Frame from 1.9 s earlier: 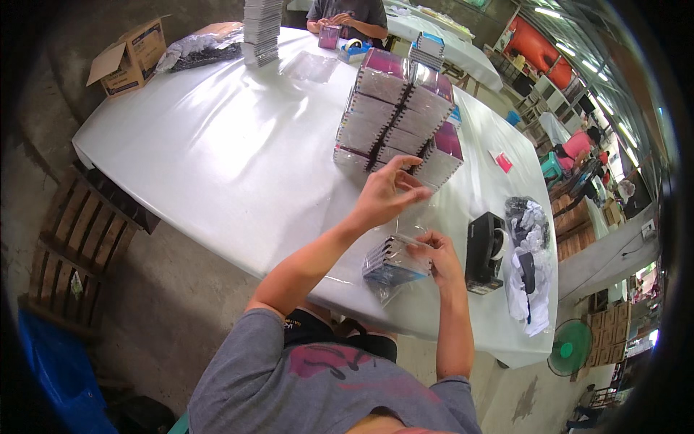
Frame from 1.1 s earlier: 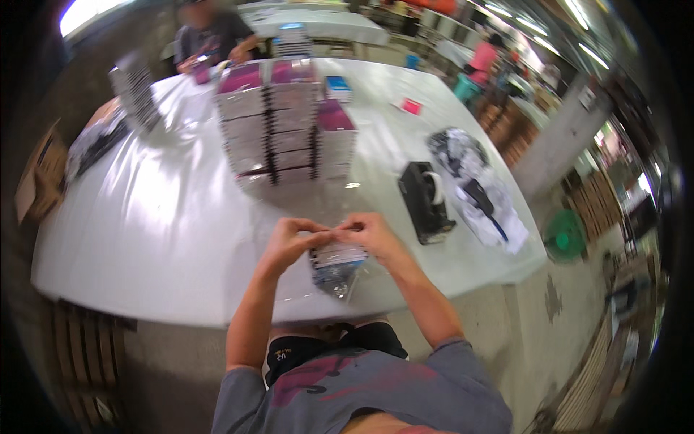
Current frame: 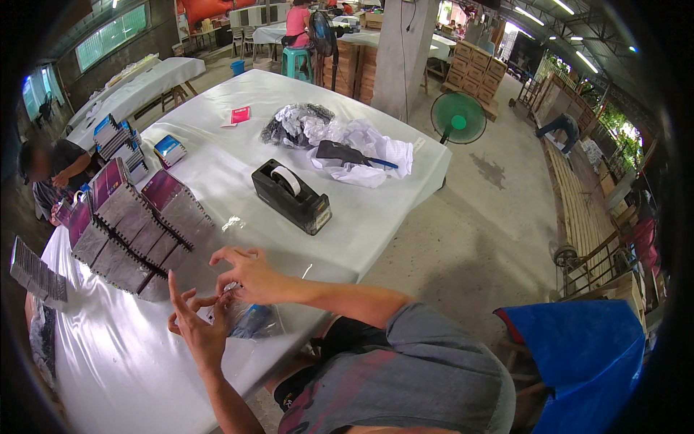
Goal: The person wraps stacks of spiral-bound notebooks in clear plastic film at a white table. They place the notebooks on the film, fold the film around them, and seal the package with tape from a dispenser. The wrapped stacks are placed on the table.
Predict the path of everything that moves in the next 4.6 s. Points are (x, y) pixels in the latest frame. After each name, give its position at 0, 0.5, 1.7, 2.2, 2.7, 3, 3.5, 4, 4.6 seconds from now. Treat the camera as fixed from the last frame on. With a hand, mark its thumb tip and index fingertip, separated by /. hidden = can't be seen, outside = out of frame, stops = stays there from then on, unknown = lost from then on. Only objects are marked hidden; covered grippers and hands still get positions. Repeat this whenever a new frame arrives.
stack of spiral notebooks in clear plastic film: (243, 316) (235, 323) (246, 307) (243, 307) (242, 303) (237, 306) (242, 302) (245, 300) (253, 296)
left hand: (222, 305)/(172, 275) (239, 324)/(184, 287) (236, 323)/(230, 305) (240, 324)/(233, 306) (248, 320)/(237, 302) (250, 319)/(217, 299) (248, 321)/(229, 298) (252, 324)/(234, 295) (263, 335)/(236, 294)
right hand: (230, 298)/(226, 296) (243, 309)/(233, 304) (315, 188)/(312, 194) (347, 216)/(344, 218) (307, 251)/(294, 244) (243, 296)/(241, 309) (244, 298)/(246, 309) (256, 308)/(261, 320) (263, 309)/(277, 321)

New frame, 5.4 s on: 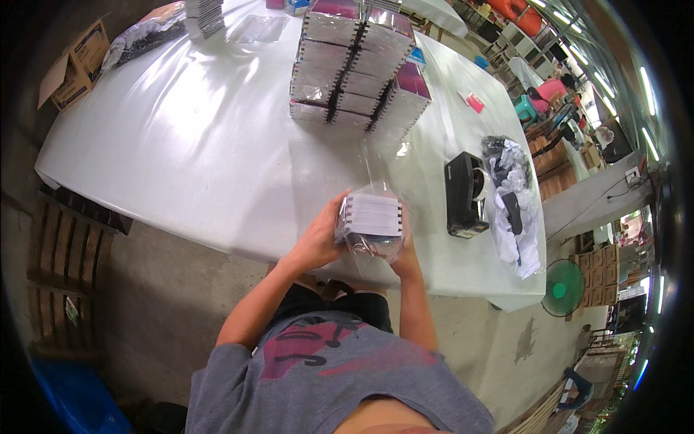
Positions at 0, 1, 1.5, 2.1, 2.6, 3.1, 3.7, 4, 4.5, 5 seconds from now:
left hand: (355, 251)/(347, 194) (336, 266)/(342, 207) (336, 250)/(368, 218) (333, 246)/(376, 218) (334, 250)/(373, 220) (336, 246)/(376, 218) (303, 245)/(352, 213) (322, 240)/(377, 220) (325, 239)/(377, 218) (318, 242)/(371, 220)
right hand: (364, 246)/(382, 200) (369, 267)/(380, 222) (367, 264)/(366, 228) (399, 211)/(389, 193) (410, 175)/(405, 146) (413, 173)/(411, 154) (403, 251)/(382, 232) (403, 252)/(381, 233) (397, 202)/(376, 184) (386, 156)/(383, 149)

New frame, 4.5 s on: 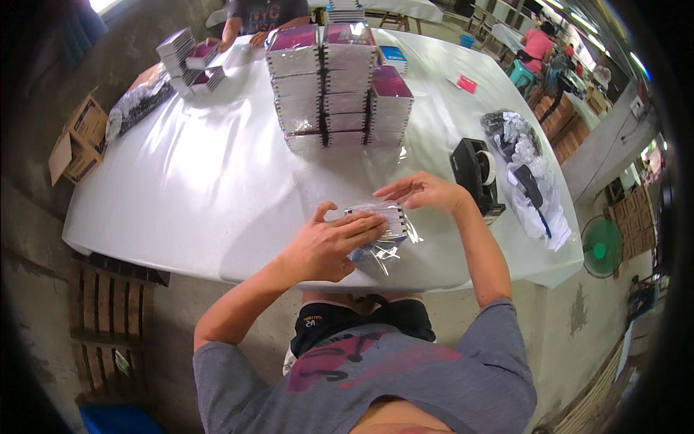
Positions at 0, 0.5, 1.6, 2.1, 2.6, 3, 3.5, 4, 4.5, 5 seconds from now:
left hand: (341, 259)/(385, 230) (335, 262)/(380, 232) (330, 264)/(383, 235) (329, 262)/(386, 236) (325, 261)/(386, 232) (327, 263)/(386, 231) (340, 258)/(383, 230) (376, 249)/(389, 230) (380, 212)/(369, 199) (388, 209)/(379, 208)
right hand: (403, 209)/(380, 196) (382, 167)/(377, 161) (502, 208)/(494, 210) (479, 205)/(481, 190) (383, 217)/(377, 162) (413, 232)/(394, 199) (393, 239)/(382, 224) (396, 256)/(401, 212) (392, 226)/(392, 211) (389, 226)/(388, 216)

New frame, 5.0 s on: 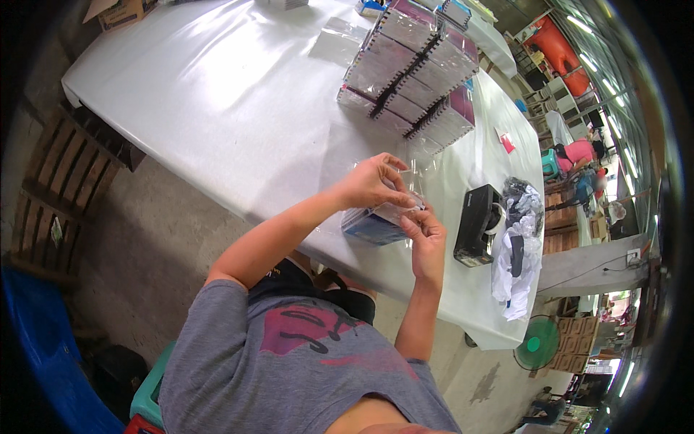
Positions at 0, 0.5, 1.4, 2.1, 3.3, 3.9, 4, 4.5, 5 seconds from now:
left hand: (411, 206)/(400, 200) (409, 205)/(408, 157) (399, 209)/(390, 153) (403, 202)/(389, 193) (398, 190)/(395, 187) (400, 192)/(398, 181) (400, 190)/(395, 187) (400, 186)/(395, 186) (399, 194)/(397, 189)
right hand: (403, 221)/(404, 212) (401, 194)/(438, 167) (418, 204)/(409, 188) (393, 213)/(402, 188) (399, 197)/(403, 194) (408, 192)/(409, 190) stops

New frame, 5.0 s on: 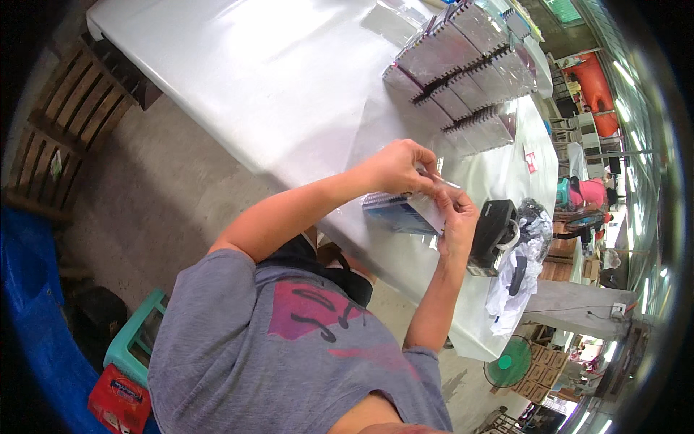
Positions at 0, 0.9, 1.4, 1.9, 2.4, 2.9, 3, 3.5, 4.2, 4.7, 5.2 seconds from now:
stack of spiral notebooks in clear plastic film: (407, 208) (426, 210) (440, 212) (440, 211) (442, 212) (442, 211) (443, 212) (446, 210) (439, 211) (440, 212) (436, 229)
left hand: (432, 191)/(431, 184) (410, 208)/(441, 195) (394, 204)/(424, 204) (395, 205)/(421, 202) (396, 207)/(421, 203) (391, 208)/(425, 204) (395, 210)/(432, 200) (401, 214)/(442, 188) (384, 216)/(429, 202) (404, 205)/(424, 167) (383, 197)/(402, 215)
right hand: (440, 189)/(439, 190) (438, 241)/(429, 210) (506, 268)/(510, 266) (500, 268)/(489, 268) (476, 288)/(470, 285) (487, 268)/(476, 264) (473, 252)/(453, 248) (424, 214)/(400, 214) (407, 218)/(389, 225) (401, 231)/(389, 245) (456, 275)/(445, 218)

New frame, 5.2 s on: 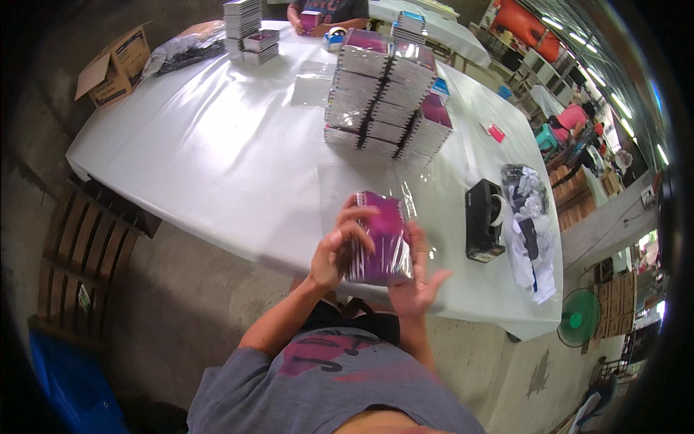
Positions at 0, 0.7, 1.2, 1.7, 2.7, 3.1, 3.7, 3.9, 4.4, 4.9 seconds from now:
stack of spiral notebooks in clear plastic film: (380, 239) (404, 260) (419, 260) (499, 141) (445, 105) (444, 105) (446, 98) stops
left hand: (339, 236)/(369, 242) (375, 230)/(364, 194) (407, 230)/(402, 197) (410, 235)/(407, 199) unknown
right hand: (445, 268)/(416, 227) (396, 283)/(428, 245) (406, 283)/(433, 246) (519, 157)/(519, 147) (461, 102)/(458, 98) (466, 104)/(457, 99) (406, 209)/(413, 188) (401, 208)/(418, 185) (394, 211)/(412, 190) (409, 217)/(424, 198)

